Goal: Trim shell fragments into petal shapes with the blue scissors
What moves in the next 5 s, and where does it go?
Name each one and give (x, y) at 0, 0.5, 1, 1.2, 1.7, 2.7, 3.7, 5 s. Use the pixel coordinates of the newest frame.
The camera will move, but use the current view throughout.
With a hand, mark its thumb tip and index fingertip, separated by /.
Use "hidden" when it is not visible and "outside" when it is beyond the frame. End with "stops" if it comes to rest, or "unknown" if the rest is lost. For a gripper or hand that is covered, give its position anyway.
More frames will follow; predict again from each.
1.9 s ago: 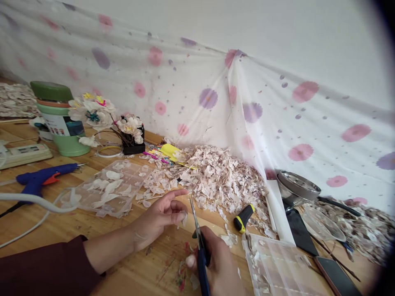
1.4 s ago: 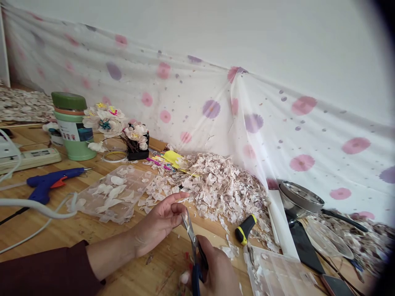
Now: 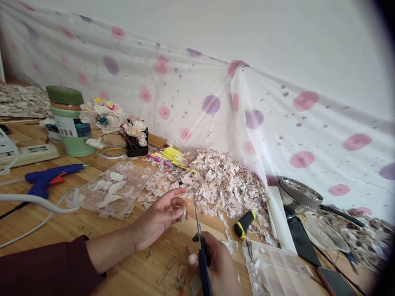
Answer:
blue-handled scissors: (201, 245) (195, 248) (194, 246) (194, 246) (196, 246) (196, 249) (199, 247) (192, 250)
small rounded white shell fragment: (183, 215) (184, 213) (181, 211) (181, 211) (182, 212) (183, 213) (182, 214) (174, 215)
left hand: (185, 210)/(188, 191) (185, 211)/(187, 190) (186, 211)/(186, 192) (186, 212)/(186, 192) (186, 212)/(185, 191) (185, 214)/(185, 212) (186, 215)/(183, 212) (179, 226)/(186, 202)
right hand: (188, 252)/(190, 251) (179, 269)/(189, 257) (185, 259)/(190, 251) (188, 262)/(189, 249) (190, 258)/(190, 249) (180, 266)/(191, 261) (188, 257)/(192, 259) (185, 270)/(193, 271)

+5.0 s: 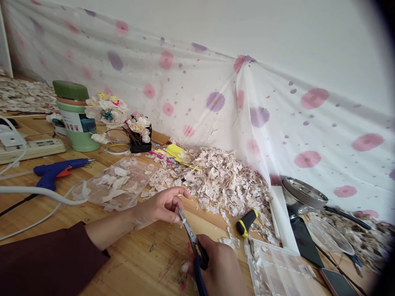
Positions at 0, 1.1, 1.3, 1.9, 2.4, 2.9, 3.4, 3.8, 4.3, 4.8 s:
blue-handled scissors: (194, 246) (198, 244) (199, 244) (203, 250) (202, 242) (205, 237) (207, 228) (206, 231) (211, 233) (215, 232)
small rounded white shell fragment: (178, 210) (157, 232) (157, 232) (152, 234) (183, 227) (184, 220) (186, 216) (186, 220) (185, 224) (186, 223)
left hand: (182, 222)/(189, 199) (186, 209)/(186, 206) (184, 204)/(183, 202) (149, 234)/(154, 236) (185, 228)/(183, 225) (184, 224)/(183, 223) (184, 221)/(185, 221) (188, 219)/(179, 231) stops
right hand: (188, 264)/(196, 266) (188, 256)/(191, 258) (188, 253)/(194, 258) (185, 263)/(193, 256) (182, 239)/(197, 229) (189, 229)/(199, 222) (190, 217)/(199, 219) (189, 222)/(198, 221) (193, 223)/(203, 222) (195, 222)/(206, 222)

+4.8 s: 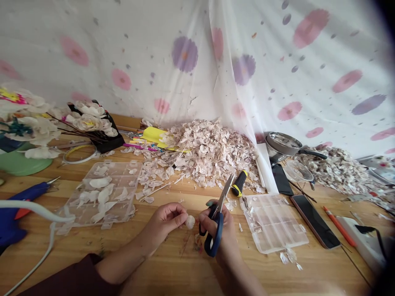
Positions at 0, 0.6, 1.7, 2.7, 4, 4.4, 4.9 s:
blue-handled scissors: (217, 214) (212, 214) (199, 222) (193, 227) (214, 215) (212, 218) (212, 218)
small rounded white shell fragment: (190, 222) (156, 202) hidden hidden hidden hidden hidden
left hand: (190, 214)/(184, 222) (159, 200)/(160, 204) (127, 206)/(133, 199) (150, 183)/(156, 187) (186, 201)/(189, 211) (195, 223)/(187, 227) (193, 223)/(185, 226)
right hand: (197, 213)/(207, 205) (193, 216)/(202, 207) (180, 231)/(186, 222) (175, 248)/(182, 230) (199, 213)/(202, 209) (194, 219)/(200, 210) (192, 224)/(201, 209)

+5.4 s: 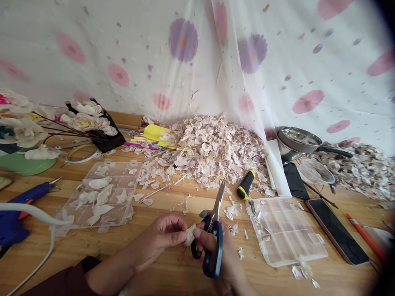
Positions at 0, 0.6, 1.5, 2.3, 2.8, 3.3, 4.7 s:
left hand: (190, 235)/(186, 237) (106, 182)/(110, 180) (164, 208)/(182, 197) (164, 180)/(175, 175) (175, 197)/(185, 193) (146, 218)/(155, 217) (185, 195)/(189, 194)
right hand: (195, 229)/(202, 215) (193, 227)/(200, 218) (192, 229)/(195, 223) (194, 230)/(194, 223) (191, 230)/(192, 225) (192, 230)/(194, 225) (198, 224)/(199, 220)

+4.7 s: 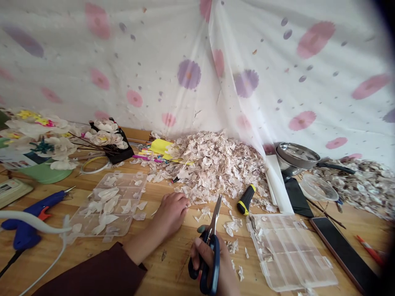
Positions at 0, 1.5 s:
left hand: (185, 208)/(190, 207) (203, 183)/(204, 181)

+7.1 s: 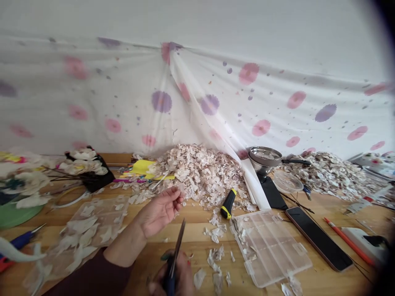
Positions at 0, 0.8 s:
thin translucent shell fragment: (181, 194) (170, 250)
left hand: (181, 194)/(179, 192) (168, 249)/(166, 252)

